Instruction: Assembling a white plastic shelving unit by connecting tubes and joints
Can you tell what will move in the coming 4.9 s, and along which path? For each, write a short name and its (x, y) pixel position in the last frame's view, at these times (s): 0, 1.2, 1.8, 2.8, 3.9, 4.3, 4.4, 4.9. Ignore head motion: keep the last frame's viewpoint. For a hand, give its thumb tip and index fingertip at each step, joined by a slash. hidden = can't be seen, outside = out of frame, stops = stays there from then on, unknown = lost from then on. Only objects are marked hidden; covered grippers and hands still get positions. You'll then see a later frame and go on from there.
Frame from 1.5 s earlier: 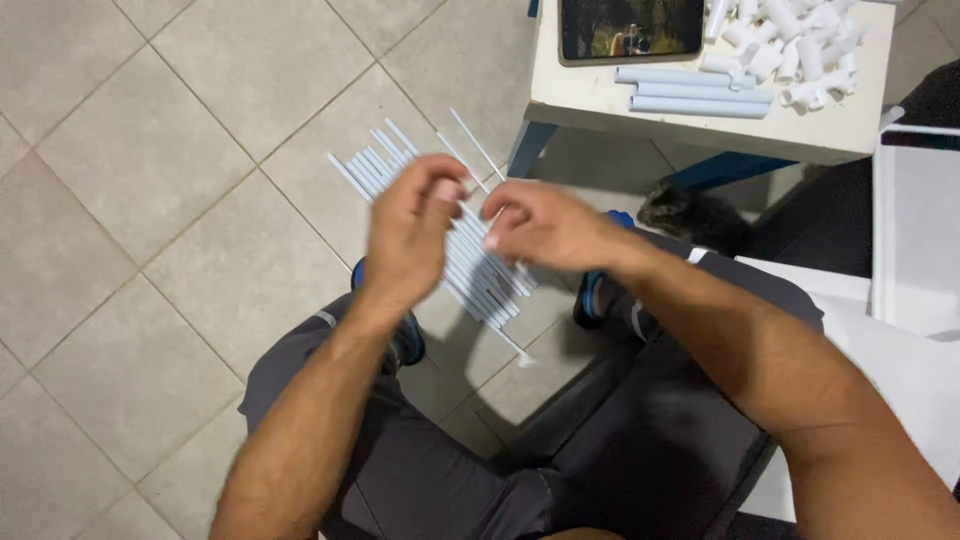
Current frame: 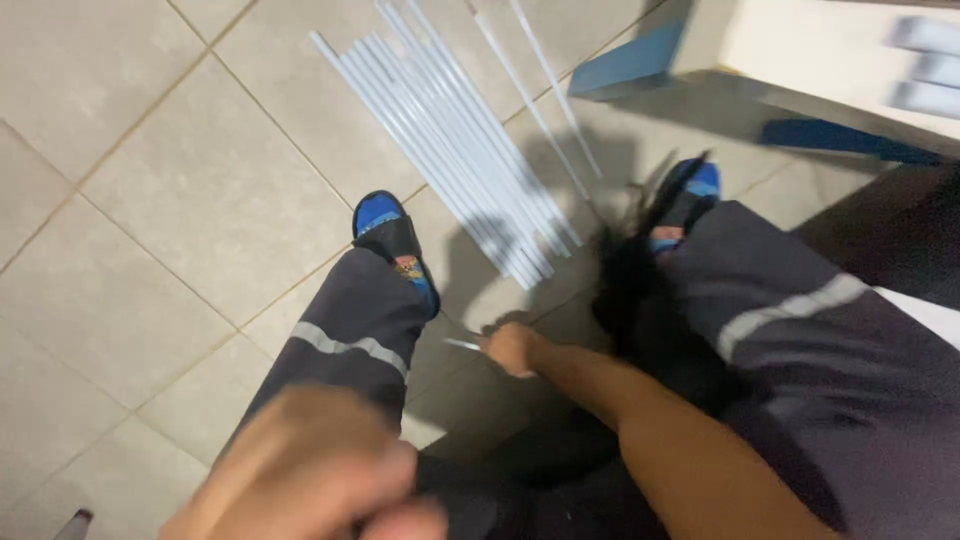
long thin white tube: (474, 347) (253, 179) (407, 347) (380, 388) (368, 385) (364, 387) stops
left hand: (466, 500)/(442, 440) (509, 269)/(527, 274) (620, 381)/(620, 350) (600, 366)/(596, 352) (594, 369)/(590, 358) stops
right hand: (485, 348)/(492, 348) (594, 386)/(597, 346) (618, 365)/(599, 336) (603, 370)/(591, 330) (594, 362)/(585, 327) stops

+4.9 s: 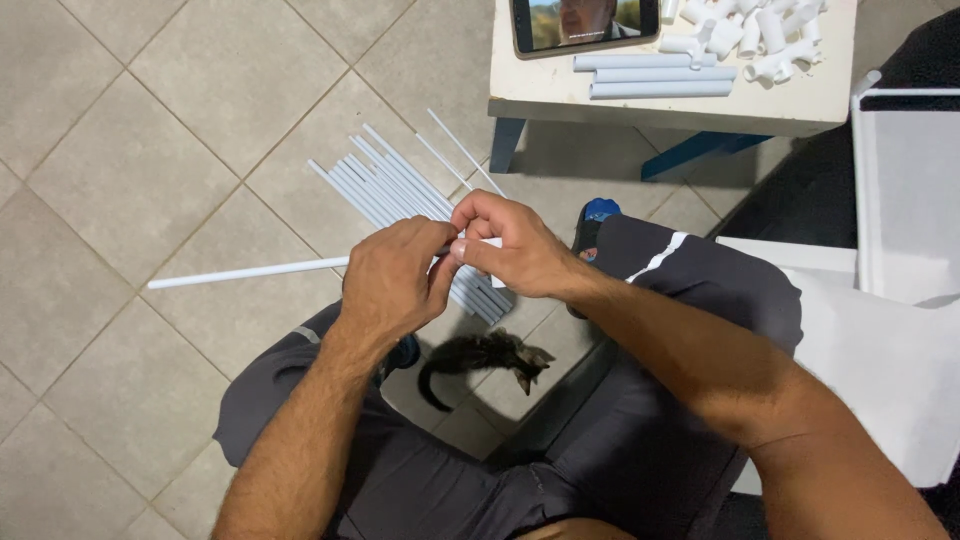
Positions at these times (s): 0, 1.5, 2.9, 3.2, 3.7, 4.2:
long thin white tube: (312, 266) (309, 265) (307, 265) (300, 265) (288, 273) (275, 274)
left hand: (457, 251)/(453, 244) (456, 253)/(452, 246) (456, 254)/(452, 248) (456, 250)/(449, 249) (451, 257)/(434, 270) (445, 257)/(425, 270)
right hand: (459, 249)/(453, 233) (458, 252)/(450, 235) (456, 251)/(448, 234) (454, 250)/(449, 234) (447, 257)/(459, 265) (439, 266)/(453, 270)

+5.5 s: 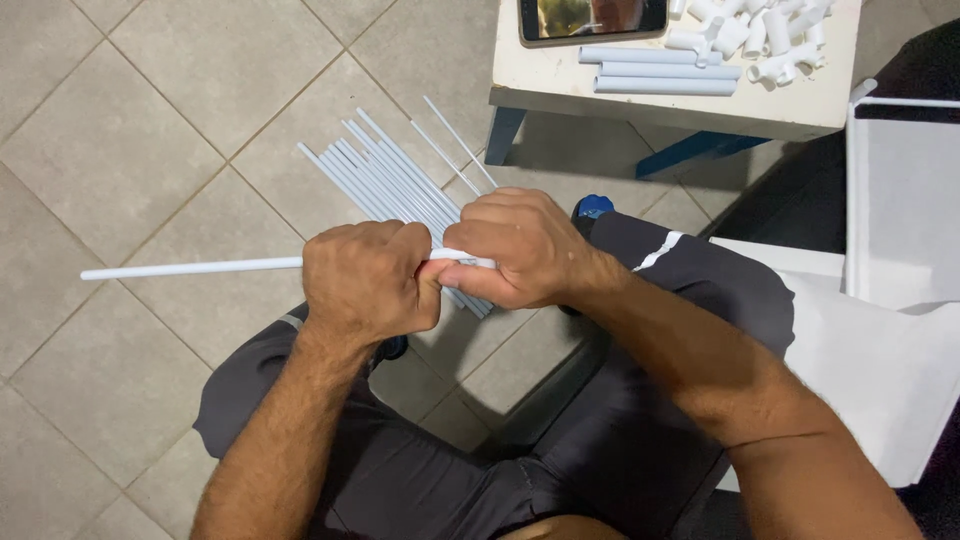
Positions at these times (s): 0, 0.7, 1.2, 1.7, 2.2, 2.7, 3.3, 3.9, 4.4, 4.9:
long thin white tube: (267, 264) (278, 250) (264, 279) (267, 274) (217, 280) (331, 266) (341, 266) (373, 246) (401, 247) (483, 234)
white plastic corner joint: (471, 260) (480, 257) (487, 261) (480, 260) (526, 234) (652, 40) outside hidden hidden hidden
left hand: (450, 251)/(410, 268) (461, 260)/(444, 254) (453, 260)/(445, 269) (456, 266)/(431, 270) (337, 221)/(308, 248) (494, 298)/(454, 290) (499, 297)/(462, 291) (478, 296)/(491, 283) (516, 330)/(524, 328) (503, 337)/(514, 326)
right hand: (438, 275)/(441, 253) (451, 272)/(463, 253) (447, 273)/(478, 266) (435, 286)/(470, 274) (479, 248)/(526, 241) (622, 49)/(639, 33) (757, 7)/outside outside (449, 266)/(448, 271) (494, 254)/(500, 248)

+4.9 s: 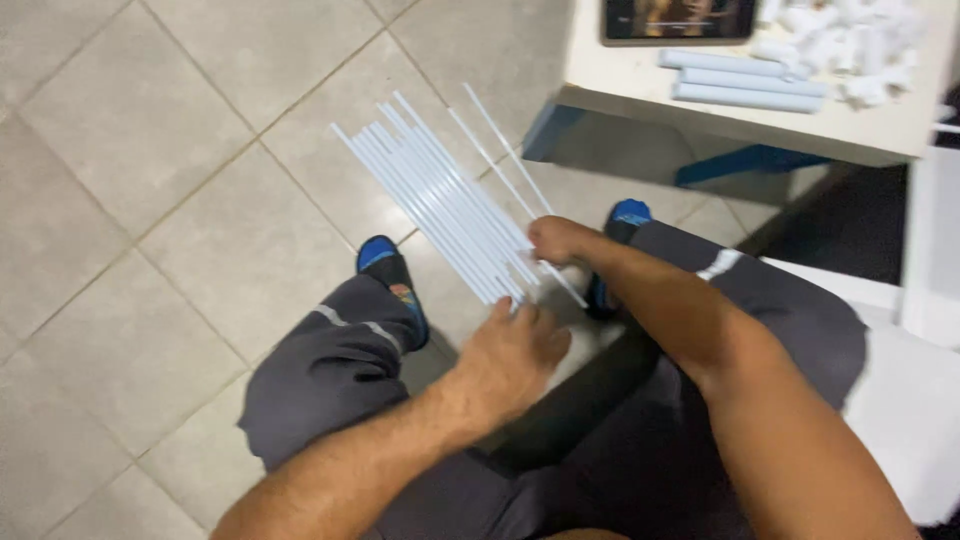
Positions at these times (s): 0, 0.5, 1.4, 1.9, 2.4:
long thin white tube: (521, 235) (505, 208) (518, 193) stops
white fabric shelf panel with tube frame: (933, 240) (933, 240) (933, 240) outside outside
left hand: (552, 351)/(563, 341) (535, 369)/(551, 335) (528, 331)/(519, 308) (524, 329)/(523, 290) (529, 326)/(525, 285)
right hand: (529, 256)/(535, 250) (522, 217)/(517, 218) (722, 274)/(711, 252) (878, 309)/(907, 318) outside

